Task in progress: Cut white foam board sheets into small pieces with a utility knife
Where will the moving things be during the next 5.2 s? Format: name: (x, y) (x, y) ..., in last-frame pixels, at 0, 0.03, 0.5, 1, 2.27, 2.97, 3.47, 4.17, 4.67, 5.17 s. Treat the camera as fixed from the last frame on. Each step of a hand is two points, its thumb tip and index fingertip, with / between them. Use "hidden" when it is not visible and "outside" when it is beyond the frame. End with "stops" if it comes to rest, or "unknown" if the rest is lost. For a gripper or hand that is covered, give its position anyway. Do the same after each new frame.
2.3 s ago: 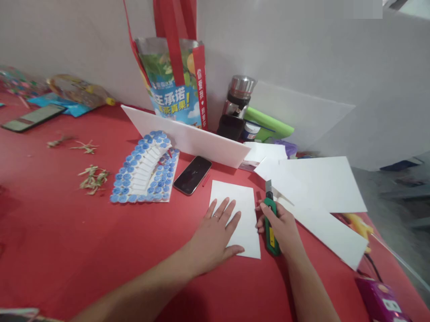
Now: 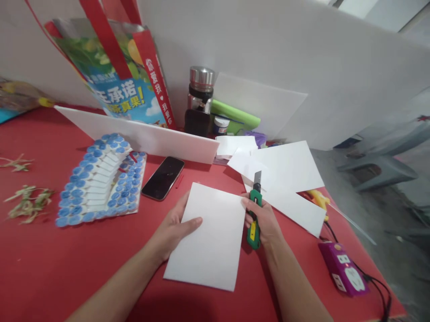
green utility knife: (255, 213) (256, 213) (268, 228) (268, 231) (273, 226) (276, 232) stops
wide rectangular white foam board: (208, 235) (209, 236) (209, 212) stops
narrow rectangular white foam board: (252, 168) (252, 168) (252, 168) (252, 168) (252, 168) (250, 169) (232, 213) (223, 212) (219, 212) (219, 210)
left hand: (204, 217)/(200, 189) (204, 218)/(200, 189) (158, 178)/(188, 181) (168, 192)/(176, 178) (182, 205)/(191, 184) (215, 240)/(215, 207) (174, 201)/(183, 186) (236, 237)/(228, 196) (227, 236)/(222, 197) (225, 232)/(224, 197)
right hand: (241, 199)/(243, 201) (242, 199)/(244, 203) (257, 207)/(258, 214) (261, 207)/(255, 210) (269, 213)/(270, 206) (256, 185)/(263, 167) (230, 231)/(245, 209) (246, 232)/(242, 213) (242, 243)/(241, 221) (244, 241)/(239, 232)

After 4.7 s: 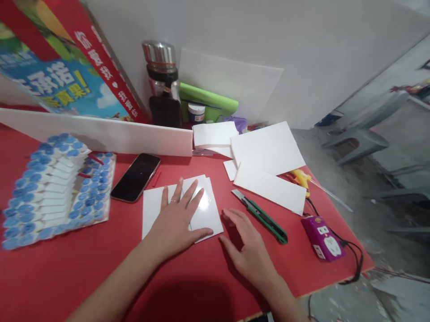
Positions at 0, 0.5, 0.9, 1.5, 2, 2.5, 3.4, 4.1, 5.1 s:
green utility knife: (261, 217) (261, 217) (261, 217) (261, 217) (261, 217) (261, 217) (257, 210) (229, 197) (227, 197)
left hand: (211, 229)/(204, 191) (209, 225)/(206, 190) (210, 223)/(207, 188) (209, 221)/(206, 188) (211, 221)/(206, 188) (216, 221)/(206, 189) (218, 224)/(207, 190) (218, 219)/(209, 191) (217, 216)/(211, 193)
right hand: (226, 234)/(223, 213) (227, 232)/(222, 224) (228, 229)/(222, 224) (229, 230)/(222, 225) (246, 226)/(238, 218) (240, 229)/(236, 217) (261, 221)/(258, 209) (225, 202)/(221, 177) (223, 203)/(218, 195)

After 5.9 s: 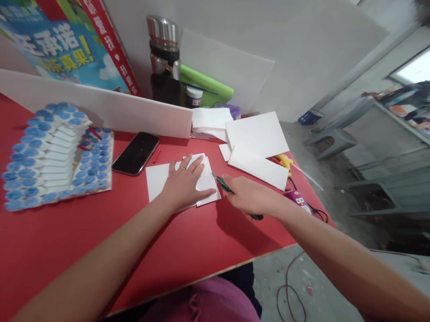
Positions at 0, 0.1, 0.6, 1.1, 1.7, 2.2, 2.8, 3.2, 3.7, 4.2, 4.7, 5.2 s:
green utility knife: (234, 193) (235, 198) (243, 217) (255, 215) (254, 185) stops
wide rectangular white foam board: (181, 185) (181, 185) (181, 185) (181, 185) (181, 185) (181, 185) (181, 185) (181, 185) (181, 185) (181, 185) (205, 177) (194, 176)
narrow rectangular white foam board: (201, 179) (201, 179) (201, 179) (201, 179) (201, 179) (201, 179) (201, 179) (202, 174) (158, 175) (166, 246) (170, 240) (170, 240)
thin white foam strip: hidden hidden (219, 173) (218, 174) (217, 175) (228, 207) hidden hidden hidden hidden hidden hidden
left hand: (213, 189)/(206, 169) (214, 189)/(206, 168) (213, 189)/(206, 168) (212, 188)/(206, 168) (207, 188)/(205, 167) (204, 185)/(203, 169) (211, 216)/(213, 176) (206, 198)/(208, 174) (138, 196)/(147, 185) (155, 204)/(148, 192) (166, 164)/(164, 158) (177, 166)/(178, 159)
right hand: (231, 196)/(224, 193) (233, 199)/(226, 196) (238, 215)/(230, 205) (251, 218)/(239, 195) (229, 183)/(219, 173) (244, 223)/(238, 227) (247, 268)/(237, 234) (264, 229)/(254, 222) (230, 179)/(226, 182) (227, 180)/(223, 182) (229, 174)/(225, 173) (206, 185)/(196, 189)

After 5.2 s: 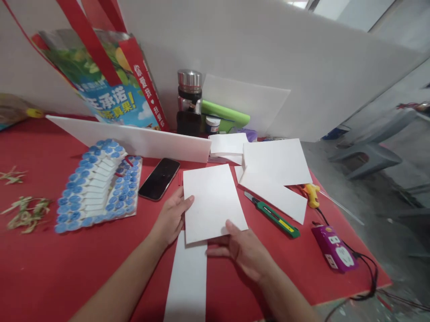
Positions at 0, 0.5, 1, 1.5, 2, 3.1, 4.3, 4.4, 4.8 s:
wide rectangular white foam board: (212, 202) (223, 195) (224, 193) (228, 191) (233, 185) (216, 187) (202, 195) stops
narrow rectangular white foam board: (188, 276) (188, 276) (188, 276) (188, 276) (188, 276) (188, 276) (187, 287) (186, 291) (190, 262)
left hand: (198, 196)/(198, 185) (186, 187)/(193, 180) (200, 214)/(201, 191) (195, 207)/(194, 185) (193, 202)/(194, 186) (223, 260)/(210, 251) outside/(201, 250) outside/(201, 254) (190, 308)/(197, 224)
right hand: (227, 218)/(216, 219) (233, 184)/(234, 187) (234, 185)/(236, 188) (240, 183)/(246, 189) (249, 181)/(246, 174) (238, 192)/(236, 184) (229, 198)/(227, 187) (229, 198)/(226, 189) (227, 200)/(224, 195)

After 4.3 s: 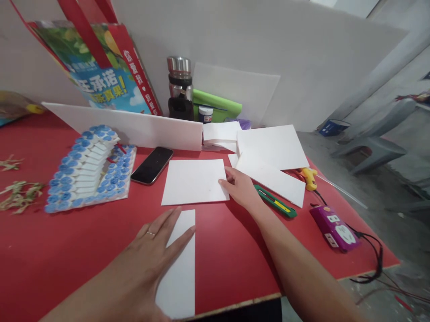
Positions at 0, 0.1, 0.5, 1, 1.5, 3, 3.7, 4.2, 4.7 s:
wide rectangular white foam board: (196, 182) (195, 182) (194, 184) (191, 196) (189, 193) stops
narrow rectangular white foam board: (175, 264) (174, 268) (175, 234) (204, 192) (210, 189) stops
left hand: outside/(192, 230) outside/(191, 234) (177, 284)/(185, 200) (212, 225)/(213, 175) (217, 218)/(214, 176) (219, 217)/(217, 176) stops
right hand: (221, 181)/(219, 171) (221, 180)/(218, 173) (219, 182)/(217, 178) (221, 188)/(222, 191) (228, 186)/(220, 187) (234, 183)/(226, 182) (230, 185)/(221, 189) stops

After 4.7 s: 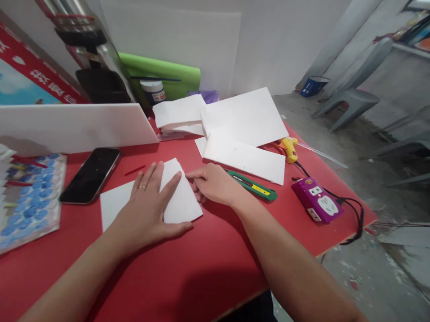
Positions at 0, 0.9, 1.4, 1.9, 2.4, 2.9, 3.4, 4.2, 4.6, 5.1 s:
green utility knife: (250, 185) (250, 185) (250, 185) (250, 185) (241, 181) (233, 183) (190, 176) (187, 182) (186, 185) (196, 202)
left hand: (189, 222)/(181, 174) (189, 223)/(181, 174) (189, 222)/(181, 175) (191, 216)/(182, 176) (191, 212)/(181, 176) (189, 204)/(181, 179) (183, 196)/(181, 180) (179, 192)/(183, 179) stops

